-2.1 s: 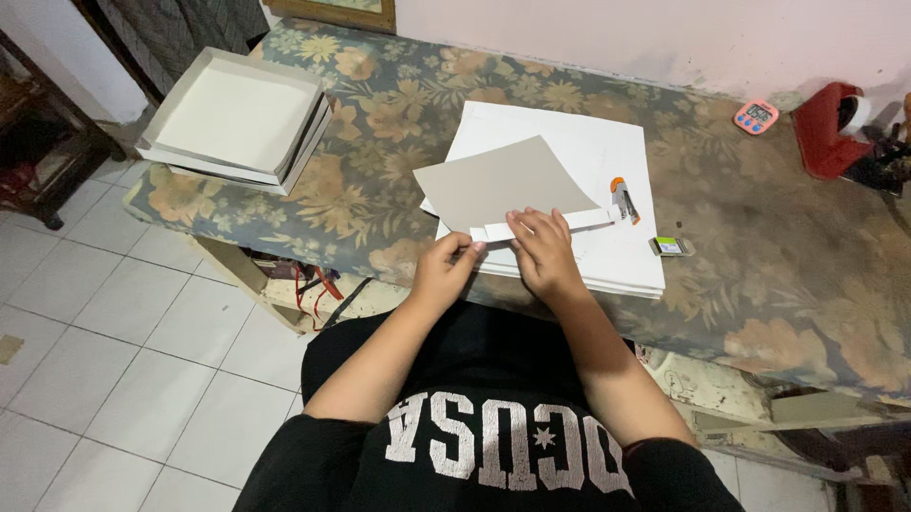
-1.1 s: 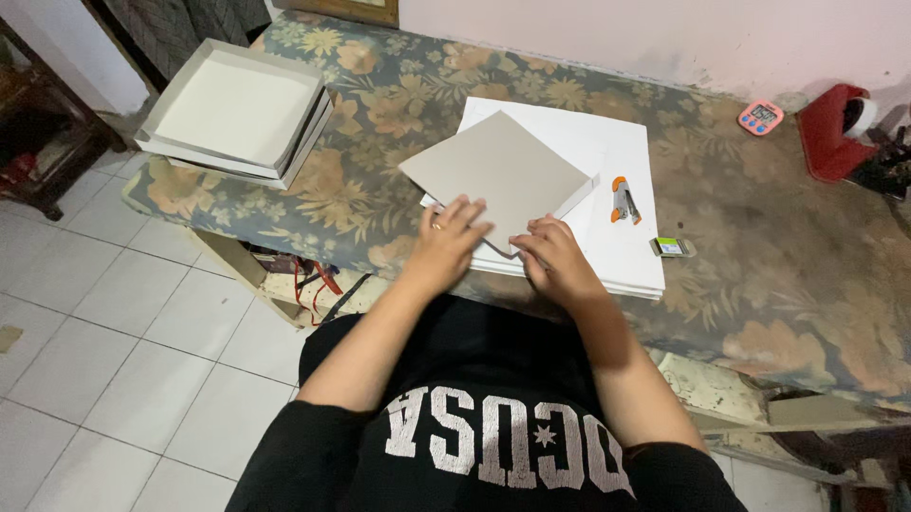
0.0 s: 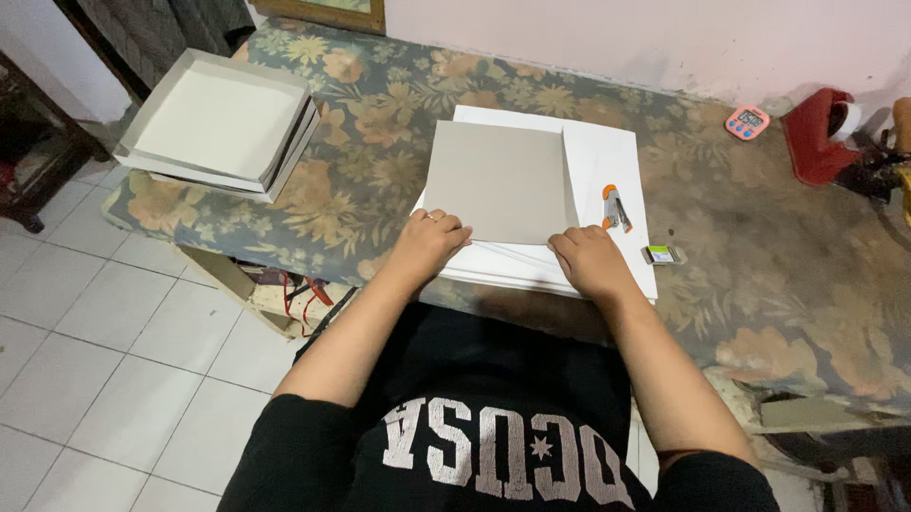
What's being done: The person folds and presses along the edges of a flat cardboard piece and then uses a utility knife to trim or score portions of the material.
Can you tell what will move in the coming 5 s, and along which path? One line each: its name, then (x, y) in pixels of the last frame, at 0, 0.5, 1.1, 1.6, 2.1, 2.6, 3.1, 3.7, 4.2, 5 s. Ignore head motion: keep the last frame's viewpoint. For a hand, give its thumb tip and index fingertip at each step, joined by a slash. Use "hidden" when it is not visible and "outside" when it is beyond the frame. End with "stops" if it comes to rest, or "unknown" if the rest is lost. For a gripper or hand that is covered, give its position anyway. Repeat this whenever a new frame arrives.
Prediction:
left hand: (468, 244)/(470, 232) (470, 222)/(462, 217) (480, 244)/(470, 220) (469, 233)/(462, 222) (512, 251)/(492, 217) (507, 238)/(495, 223) (447, 236)/(437, 219) (448, 244)/(439, 234) (440, 237)/(432, 225) (421, 236)/(422, 220)
right hand: (554, 249)/(554, 245) (553, 230)/(557, 232) (505, 241)/(516, 214) (519, 240)/(522, 226) (550, 245)/(570, 228) (550, 248)/(567, 230) (549, 249)/(565, 229) (506, 249)/(505, 220) (498, 247)/(491, 240) (504, 249)/(493, 243)

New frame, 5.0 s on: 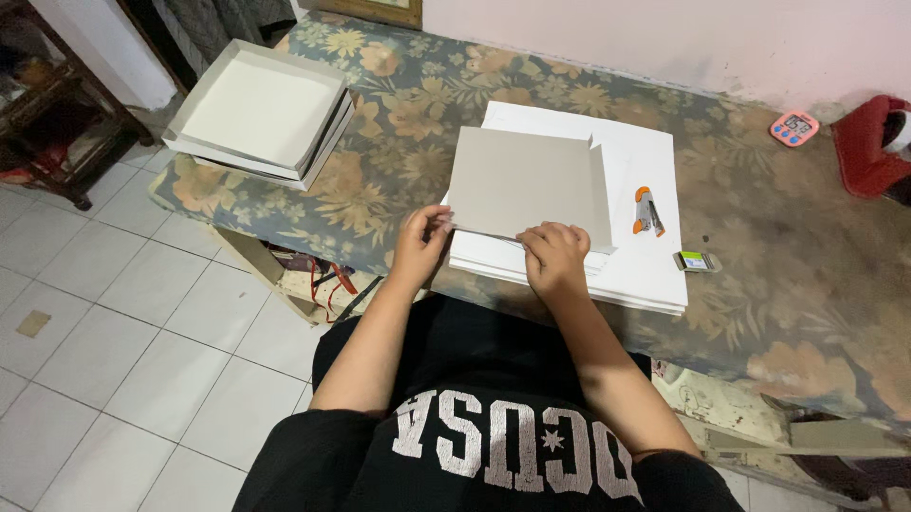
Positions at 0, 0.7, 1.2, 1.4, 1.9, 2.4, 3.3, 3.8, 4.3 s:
gray cardboard sheet with folded edges: (528, 186) (525, 184) (489, 173) (498, 172) (536, 181) (534, 175) (526, 171) stops
left hand: (447, 228)/(449, 211) (468, 237)/(467, 232) (509, 263)/(510, 238) (477, 250)/(483, 230) (492, 238)/(503, 223) (503, 225)/(500, 221) (490, 209)/(492, 183) (489, 206)/(490, 181) (531, 226)/(531, 197)
right hand: (530, 245)/(519, 238) (534, 243)/(523, 235) (522, 246)/(516, 232) (544, 242)/(537, 237) (608, 242)/(590, 236) (566, 241)/(569, 245) (553, 230)/(572, 196) (518, 235)/(541, 213) (566, 240)/(587, 219)

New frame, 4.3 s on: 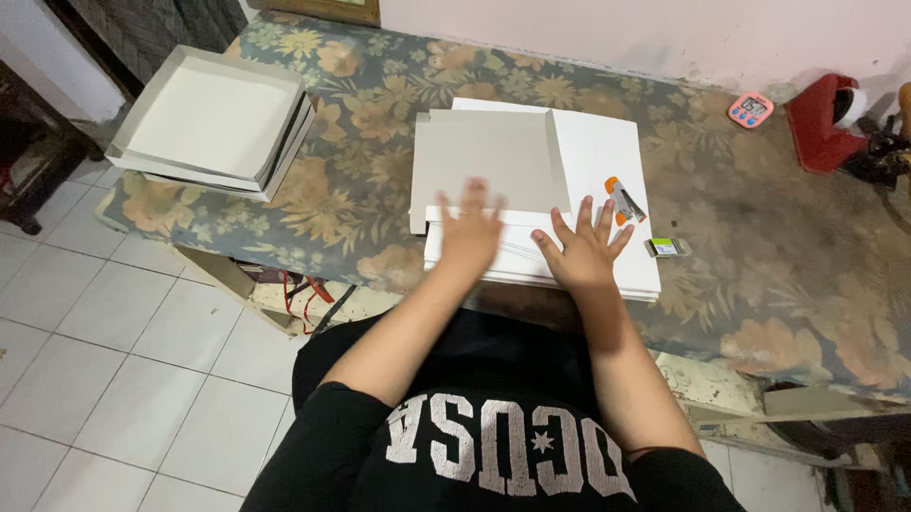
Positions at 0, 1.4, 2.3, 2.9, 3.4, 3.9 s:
gray cardboard sheet with folded edges: (488, 168) (485, 167) (493, 163) (501, 167) (471, 199) (482, 196)
left hand: (500, 224)/(497, 195) (416, 218)/(410, 216) (420, 192)/(411, 206) (430, 221)/(423, 200) (466, 275)/(463, 267) (495, 275)/(498, 256)
right hand: (534, 236)/(554, 214) (534, 234)/(550, 213) (531, 234)/(549, 215) (534, 240)/(558, 204) (551, 229)/(554, 212) (531, 270)/(519, 262)

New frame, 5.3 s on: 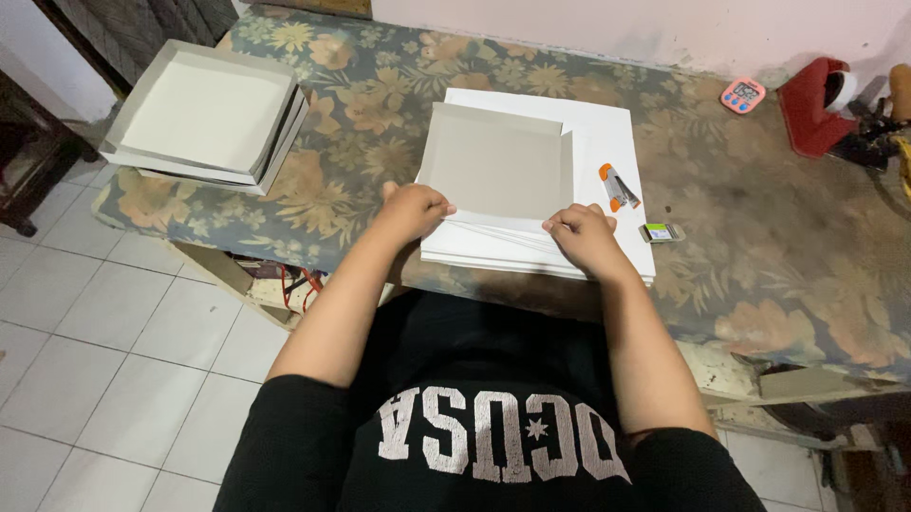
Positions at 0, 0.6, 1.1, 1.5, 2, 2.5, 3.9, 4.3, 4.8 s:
gray cardboard sheet with folded edges: (497, 168) (489, 159) (497, 156) (490, 154) (488, 154) (489, 153) (482, 153) (468, 151) (500, 146)
left hand: (452, 206)/(444, 211) (448, 213)/(455, 205) (463, 234)/(458, 201) (457, 233)/(453, 203) (516, 226)/(518, 192) (437, 216)/(442, 193) (422, 210)/(421, 179) (502, 224)/(511, 197) (497, 224)/(493, 220)
right hand: (545, 227)/(550, 236) (544, 214)/(561, 207) (448, 240)/(460, 197) (492, 225)/(526, 190) (521, 222)/(541, 194) (517, 222)/(541, 197) (554, 215)/(566, 189) (526, 225)/(531, 218) (520, 227)/(515, 223)

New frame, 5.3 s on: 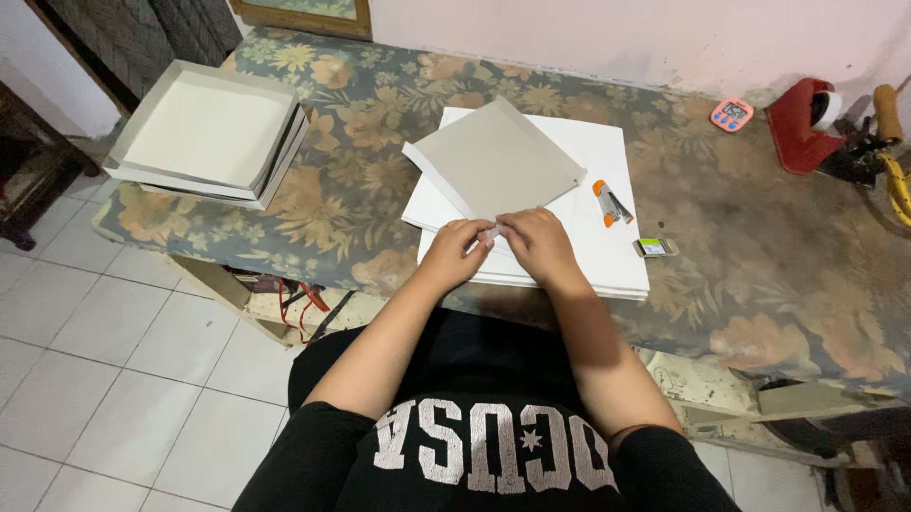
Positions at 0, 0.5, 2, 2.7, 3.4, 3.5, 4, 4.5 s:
small orange and gray stapler: (609, 202) (609, 202) (508, 206) (505, 211) (503, 215) (502, 215) (496, 220) (505, 216)
right hand: (505, 230)/(504, 220) (499, 230)/(499, 228) (517, 185)/(505, 199) (521, 199)/(503, 213) (526, 196)/(501, 212) (528, 196)/(500, 212) (513, 202)/(496, 219) (540, 186)/(503, 205)

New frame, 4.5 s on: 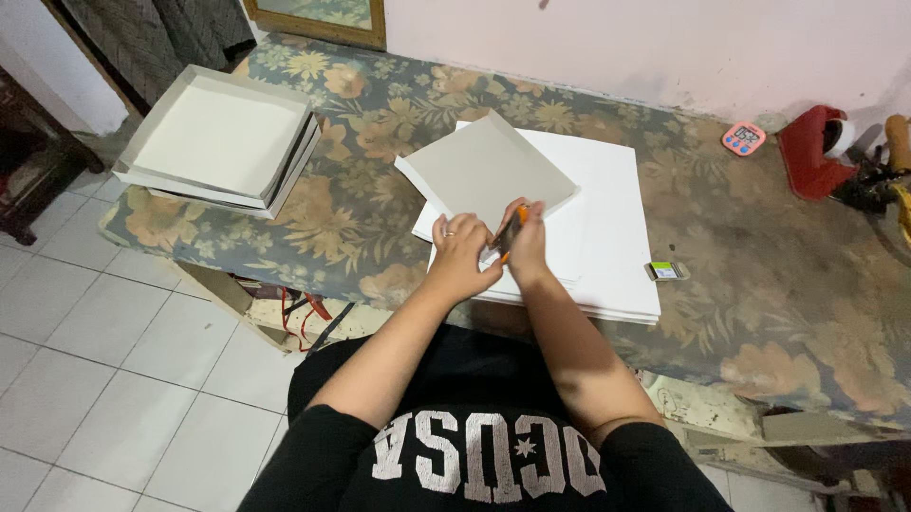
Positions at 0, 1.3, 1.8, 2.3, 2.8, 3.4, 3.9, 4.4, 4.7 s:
gray cardboard sheet with folded edges: (487, 176) (469, 174) stops
small orange and gray stapler: (511, 230) (594, 228) (594, 228) (591, 222) (542, 205) (550, 210) (543, 210) (546, 217) (548, 206)
left hand: (495, 268)/(487, 250) (499, 248)/(510, 229) (521, 232)/(520, 231) (517, 231)/(516, 232) (519, 230)/(515, 230) (524, 228)/(522, 225) (526, 230)/(525, 229) (519, 242)/(529, 224) (519, 251)/(527, 226)
right hand: (546, 202)/(509, 219) (535, 226)/(529, 218) (534, 233)/(535, 222) (574, 221)/(595, 222) (579, 175)/(555, 180) (581, 199)/(557, 197) (571, 193)/(548, 203) (574, 199)/(546, 209) (578, 188)/(548, 200)

